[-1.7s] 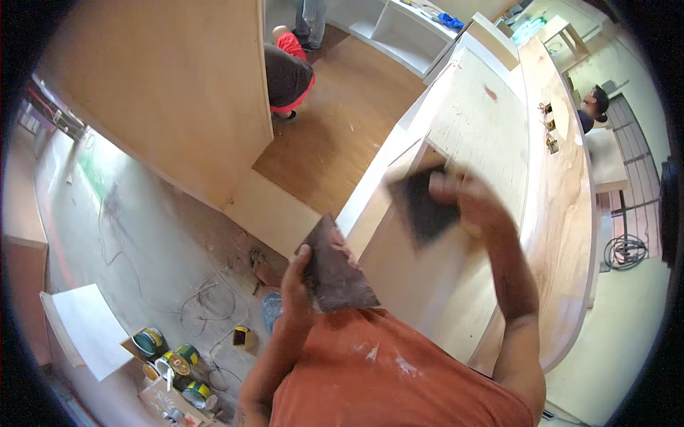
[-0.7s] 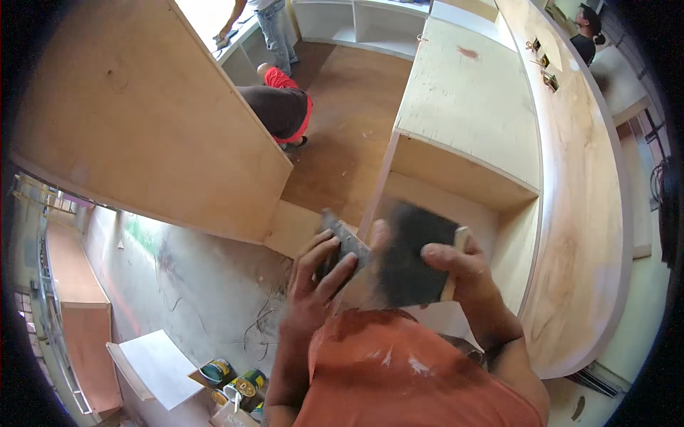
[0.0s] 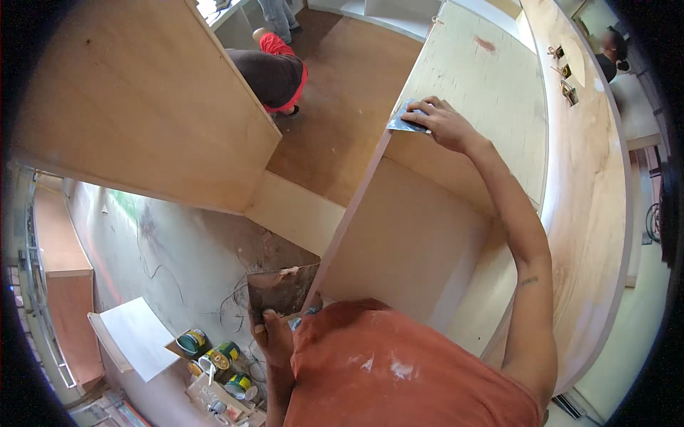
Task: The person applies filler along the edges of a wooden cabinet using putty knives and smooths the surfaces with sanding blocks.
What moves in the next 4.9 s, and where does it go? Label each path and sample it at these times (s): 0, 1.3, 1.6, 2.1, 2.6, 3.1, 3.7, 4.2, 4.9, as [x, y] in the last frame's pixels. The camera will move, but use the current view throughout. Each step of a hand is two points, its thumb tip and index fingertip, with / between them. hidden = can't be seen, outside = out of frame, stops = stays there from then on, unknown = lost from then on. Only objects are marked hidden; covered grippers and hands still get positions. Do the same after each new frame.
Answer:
wide metal putty scraper: [280, 290] [291, 281] [284, 287] [283, 289] [298, 281] [296, 278] [319, 246] [307, 299] [307, 287]
small dark putty scraper: [408, 118] [406, 117] [414, 120] [407, 118] [405, 118] [413, 122] [359, 278] [402, 122] [414, 162]
left hand: [265, 312]/[262, 293] [288, 300]/[262, 283] [276, 304]/[260, 291] [255, 303]/[261, 291] [269, 290]/[279, 283] [287, 297]/[266, 278] [295, 240]/[325, 230] [264, 285]/[296, 272] [273, 269]/[299, 258]
right hand: [430, 126]/[406, 117] [427, 125]/[404, 117] [434, 130]/[412, 121] [432, 130]/[406, 119] [431, 128]/[402, 119] [435, 130]/[407, 123] [362, 282]/[351, 263] [423, 127]/[406, 117] [421, 173]/[406, 158]

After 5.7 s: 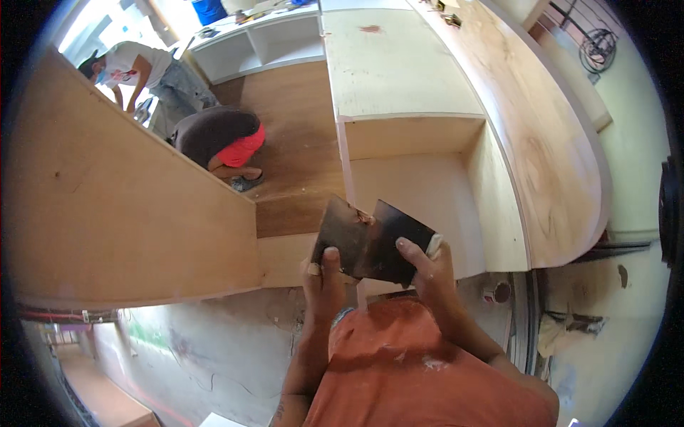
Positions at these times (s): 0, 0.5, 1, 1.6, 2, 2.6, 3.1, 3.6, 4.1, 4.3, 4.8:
wide metal putty scraper: [342, 235] [325, 286] [269, 319] [267, 357] [267, 355] hidden hidden [356, 386] [319, 398] [328, 388] [321, 391]
small dark putty scraper: [399, 243] [407, 207] [373, 116] [373, 114] [366, 121] [359, 116] [368, 115] [354, 121] [380, 118] [375, 113] [356, 119]
left hand: [328, 246]/[339, 245] [310, 281]/[313, 281] [255, 318]/[263, 317] [255, 359]/[263, 360] [253, 354]/[261, 354] [304, 379]/[313, 380] [349, 398]/[357, 394] [343, 394]/[349, 393] [312, 411]/[311, 401] [319, 403]/[318, 394] [311, 400]/[308, 397]
right hand: [403, 240]/[397, 243] [414, 207]/[412, 194] [378, 127]/[381, 118] [379, 119]/[383, 115] [377, 125]/[375, 126] [373, 105]/[358, 112] [381, 100]/[370, 111] [368, 106]/[355, 117] [392, 104]/[381, 115] [387, 98]/[375, 111] [371, 108]/[356, 120]

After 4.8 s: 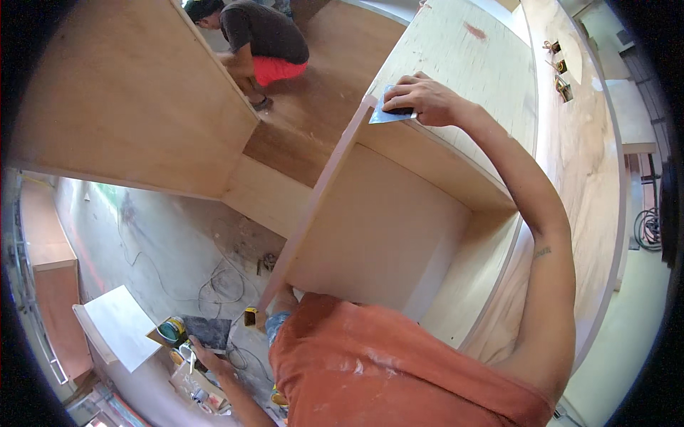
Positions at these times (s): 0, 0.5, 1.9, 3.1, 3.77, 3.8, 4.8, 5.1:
wide metal putty scraper: [206, 333] [179, 303] [290, 301] [198, 363] [205, 379] [206, 383] [193, 348] [198, 300]
small dark putty scraper: [391, 109] [417, 126] [396, 105] [183, 331] hidden hidden [199, 380] [206, 321]
left hand: [193, 338]/[194, 331] [156, 305]/[164, 295] [251, 296]/[266, 278] [167, 359]/[182, 331] [186, 375]/[199, 373] [187, 376]/[200, 376] [188, 347]/[202, 352] [193, 300]/[198, 302]
right hand: [415, 108]/[390, 110] [438, 131]/[419, 129] [424, 108]/[395, 106] [203, 356]/[179, 348] [226, 377]/[227, 366] [224, 383]/[224, 372] [202, 381]/[218, 378] [203, 323]/[218, 323]

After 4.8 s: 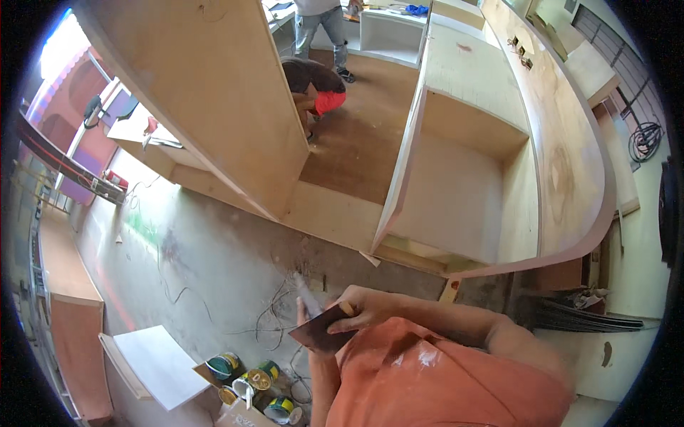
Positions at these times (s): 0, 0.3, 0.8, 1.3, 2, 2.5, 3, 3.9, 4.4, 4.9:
wide metal putty scraper: [309, 299] [279, 296] [295, 345] [272, 310] [290, 288] [334, 299] [395, 298] [375, 342] [389, 344] [396, 350]
small dark putty scraper: [323, 331] [319, 274] [313, 253] [326, 254] [307, 263] [380, 325] [444, 310] [430, 339] [417, 351] [421, 347]
left hand: [298, 306]/[324, 296] [273, 298]/[280, 298] [281, 347]/[286, 345] [257, 311]/[263, 307] [300, 264]/[313, 255] [323, 298]/[338, 291] [376, 313]/[383, 320] [359, 329]/[376, 325] [376, 330]/[391, 327] [384, 335]/[395, 331]
right hand: [329, 328]/[348, 321] [320, 272]/[331, 277] [314, 246]/[320, 252] [328, 247]/[332, 252] [313, 247]/[321, 248] [394, 334]/[404, 323] [453, 307]/[451, 316] [412, 361]/[413, 353] [416, 362]/[419, 349] [407, 358]/[408, 346]

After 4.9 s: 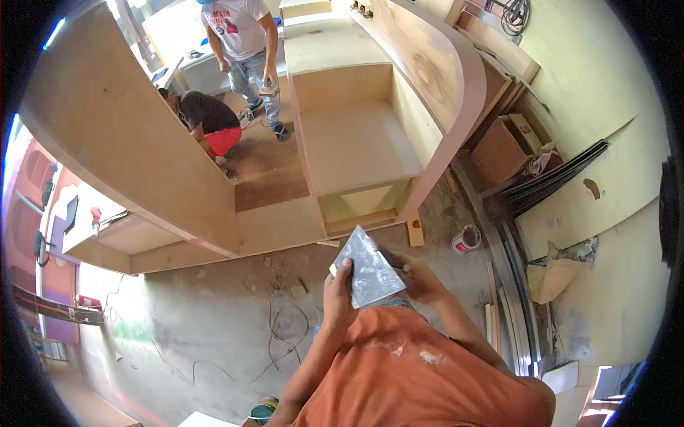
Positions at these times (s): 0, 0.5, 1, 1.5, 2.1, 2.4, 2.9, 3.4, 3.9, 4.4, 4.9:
wide metal putty scraper: [369, 270] [359, 275] [372, 270] [362, 268] [339, 272] [324, 254] [332, 276] [352, 280] [345, 270] [357, 290] [381, 287]
small dark putty scraper: [392, 259] [405, 255] [437, 248] [398, 234] [394, 277] [376, 271] [454, 233] [408, 247] [352, 311] [393, 259] [436, 250]
left hand: [347, 260]/[358, 256] [340, 265]/[357, 260] [352, 265]/[364, 261] [353, 272]/[362, 282] [316, 266]/[329, 259] [301, 267]/[312, 264] [317, 267]/[326, 267] [341, 265]/[355, 267] [325, 266]/[338, 270] [354, 294]/[351, 288] [361, 272]/[368, 276]
right hand: [387, 275]/[382, 266] [419, 255]/[404, 262] [409, 259]/[402, 258] [421, 239]/[408, 245] [395, 281]/[389, 271] [382, 279]/[379, 276] [433, 249]/[430, 243] [416, 246]/[402, 255] [365, 305]/[375, 304] [400, 265]/[399, 271] [391, 300]/[397, 296]

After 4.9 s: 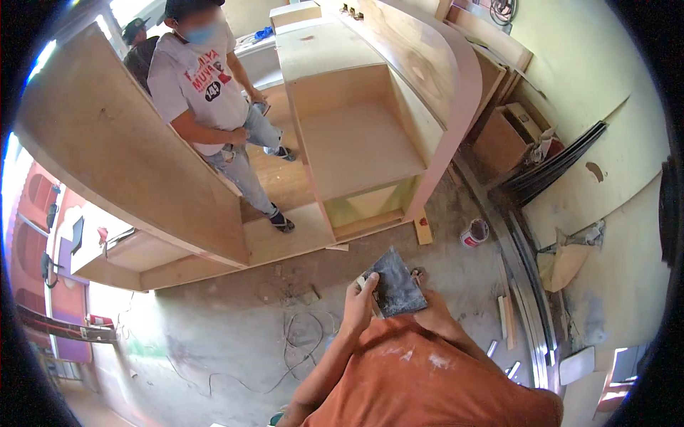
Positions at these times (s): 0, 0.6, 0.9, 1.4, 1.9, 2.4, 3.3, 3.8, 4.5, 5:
wide metal putty scraper: [394, 285] [397, 289] [417, 270] [454, 259] [486, 280] [478, 251] [476, 257] [482, 245] [499, 255] [471, 245]
small dark putty scraper: [446, 244] [492, 228] [483, 253] [466, 294] [511, 215] [496, 243] [510, 236] [500, 228] [484, 216] [505, 229]
left hand: [373, 272]/[380, 275] [386, 285]/[386, 286] [393, 258]/[399, 262] [442, 252]/[453, 257] [482, 286]/[475, 279] [461, 249]/[465, 250] [462, 250]/[468, 251] [466, 242]/[469, 243] [483, 249]/[481, 246] [457, 245]/[456, 242]
right hand: [405, 298]/[411, 293] [490, 242]/[483, 246] [424, 305]/[427, 300] [474, 294]/[462, 286] [519, 219]/[516, 228] [500, 254]/[499, 263] [509, 245]/[507, 242] [487, 249]/[485, 241] [490, 222]/[478, 232] [507, 239]/[499, 244]

